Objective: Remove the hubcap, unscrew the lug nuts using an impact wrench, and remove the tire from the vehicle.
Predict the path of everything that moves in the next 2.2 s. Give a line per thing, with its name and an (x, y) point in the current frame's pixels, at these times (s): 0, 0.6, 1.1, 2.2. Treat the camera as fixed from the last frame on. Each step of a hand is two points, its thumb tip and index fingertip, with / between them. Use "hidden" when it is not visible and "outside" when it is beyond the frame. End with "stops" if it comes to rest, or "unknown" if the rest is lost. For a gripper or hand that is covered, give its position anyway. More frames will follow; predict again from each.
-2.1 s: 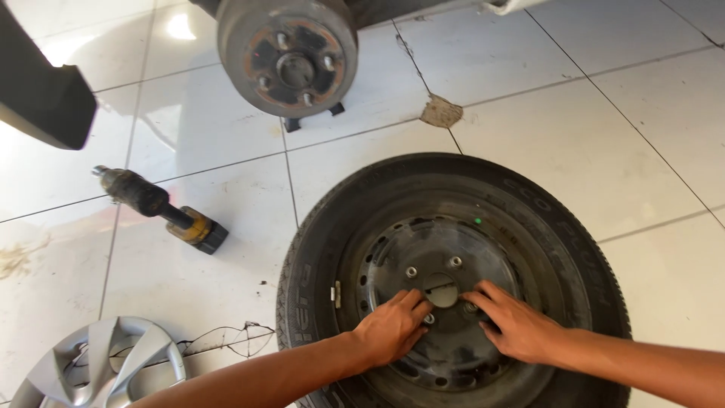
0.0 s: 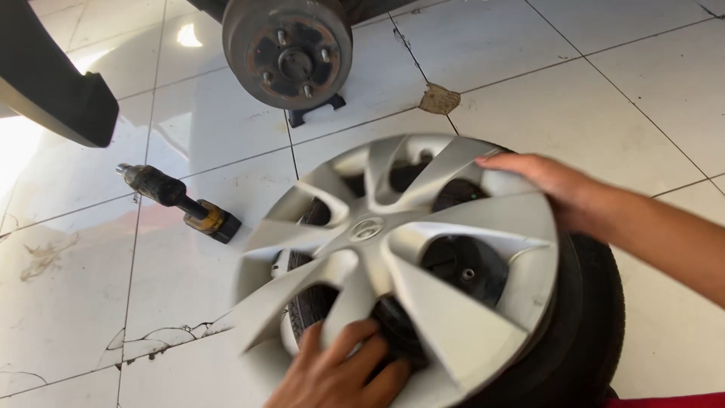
silver Toyota hubcap: (379, 252) (447, 246) (442, 244) (451, 244)
left hand: (397, 380)/(406, 358) (426, 355)/(435, 332) (426, 361)/(442, 330) (233, 191)/(191, 192)
right hand: (482, 161)/(466, 179) (538, 243)/(549, 198) (530, 236)/(539, 188) (443, 297)/(424, 266)

